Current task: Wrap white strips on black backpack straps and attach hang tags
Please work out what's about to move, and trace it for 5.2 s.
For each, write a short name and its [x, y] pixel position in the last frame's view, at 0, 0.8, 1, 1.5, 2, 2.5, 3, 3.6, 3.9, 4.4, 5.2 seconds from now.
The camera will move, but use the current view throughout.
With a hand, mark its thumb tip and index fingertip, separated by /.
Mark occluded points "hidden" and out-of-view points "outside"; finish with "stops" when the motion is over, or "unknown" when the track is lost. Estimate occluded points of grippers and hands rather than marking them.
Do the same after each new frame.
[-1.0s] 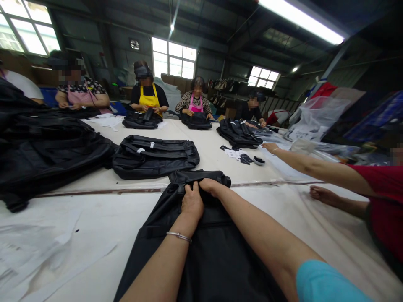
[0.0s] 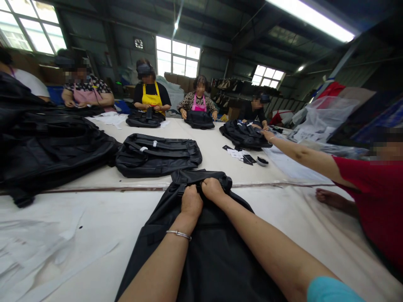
black backpack with buckled flap: [205, 242] [206, 241] [205, 241] [205, 240] [205, 239] [205, 239] [205, 239] [203, 239] [208, 238] [206, 232] [204, 227]
left hand: [195, 193]/[196, 187] [195, 190]/[197, 187] [194, 190]/[197, 188] [195, 190]/[197, 188] [196, 189]/[193, 182] [198, 194]/[198, 188] [200, 195]/[200, 190] [207, 198]/[209, 195] [173, 184]/[173, 174] [174, 182]/[171, 177] [173, 175]/[174, 175]
right hand: [203, 183]/[202, 187] [210, 202]/[200, 190] [204, 199]/[198, 188] [199, 193]/[198, 189] [195, 187]/[199, 188] [198, 189]/[200, 186] [204, 187]/[205, 185] [210, 192]/[203, 189] [238, 184]/[234, 174] [229, 179]/[226, 178] [225, 176]/[223, 178]

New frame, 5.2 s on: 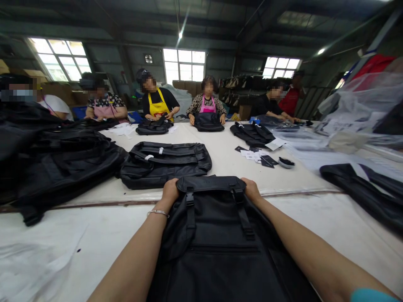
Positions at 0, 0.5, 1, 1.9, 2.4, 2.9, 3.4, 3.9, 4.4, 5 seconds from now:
black backpack with buckled flap: [217, 250] [220, 252] [221, 258] [215, 254] [215, 251] [214, 250] [220, 248] stops
left hand: [178, 184]/[180, 184] [179, 184]/[185, 179] [176, 189]/[178, 189] [181, 200]/[178, 200] [180, 194]/[178, 197] [176, 193]/[174, 190] [179, 188]/[185, 180] [179, 185]/[179, 186] stops
right hand: [240, 183]/[238, 186] [238, 187]/[231, 180] [241, 187]/[236, 184] [247, 200]/[243, 200] [247, 201]/[243, 200] [247, 198]/[245, 193] [242, 186]/[238, 183] [245, 185]/[243, 187] [245, 199]/[239, 198] [246, 194]/[243, 194]

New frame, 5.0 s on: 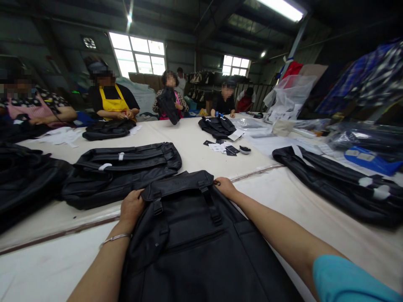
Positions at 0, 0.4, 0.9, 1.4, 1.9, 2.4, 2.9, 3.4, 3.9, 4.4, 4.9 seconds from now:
black backpack with buckled flap: [194, 243] [193, 244] [191, 247] [194, 247] [193, 244] [192, 247] [193, 270] [198, 290] [195, 279] [198, 271] [199, 278]
left hand: [144, 193]/[147, 191] [140, 196]/[143, 191] [148, 210]/[143, 215] [148, 205]/[144, 214] [151, 201]/[151, 184] [147, 201]/[151, 187] [155, 249]/[152, 248] [181, 289]/[182, 283] [151, 197]/[157, 209] [159, 193]/[162, 195] [165, 196]/[166, 198]
right hand: [214, 185]/[212, 186] [214, 185]/[214, 183] [215, 191]/[218, 194] [214, 188]/[220, 193] [209, 183]/[205, 170] [209, 186]/[203, 180] [221, 191]/[216, 186] [166, 248]/[170, 263] [166, 264]/[165, 273] [165, 268]/[164, 284] outside

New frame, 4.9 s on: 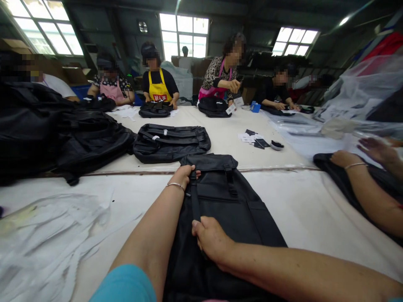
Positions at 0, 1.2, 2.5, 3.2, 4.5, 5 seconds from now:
black backpack with buckled flap: [214, 220] [215, 230] [213, 222] [215, 226] [220, 191] [222, 190]
left hand: [196, 166]/[196, 168] [206, 222]/[206, 199] [228, 165]/[229, 174] [229, 171]/[231, 176] [235, 171]/[230, 178] [240, 179]/[232, 181]
right hand: [195, 223]/[193, 233] [243, 214]/[238, 216] [235, 195]/[232, 196] [261, 253]/[263, 257] unknown

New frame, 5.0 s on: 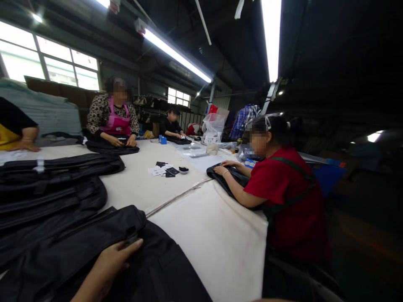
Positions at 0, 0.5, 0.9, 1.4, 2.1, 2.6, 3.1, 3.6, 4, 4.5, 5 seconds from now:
black backpack with buckled flap: [118, 275] [103, 296] outside outside outside outside outside outside outside outside outside
left hand: [143, 238]/[138, 243] [141, 240]/[135, 247] [136, 238]/[133, 249] [133, 236]/[130, 247] [131, 235]/[131, 245] [132, 236]/[130, 247] [132, 235]/[131, 247] [131, 234]/[129, 246] [131, 236]/[127, 246] [132, 237]/[130, 245] [128, 231]/[129, 238]

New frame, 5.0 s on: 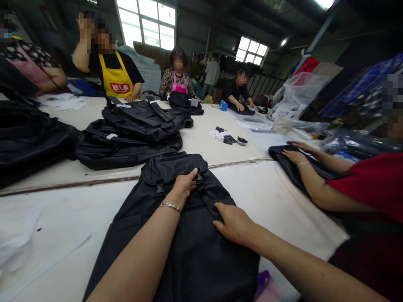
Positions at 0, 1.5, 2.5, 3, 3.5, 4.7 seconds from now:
black backpack with buckled flap: [179, 230] [183, 230] [179, 199] [177, 190] [179, 206] [186, 233]
left hand: [199, 169]/[197, 174] [195, 179]/[191, 179] unknown
right hand: [217, 222]/[215, 206] [231, 222]/[220, 217] [203, 181]/[206, 168] [203, 186]/[200, 183] [205, 185]/[198, 179] [210, 204]/[207, 191]

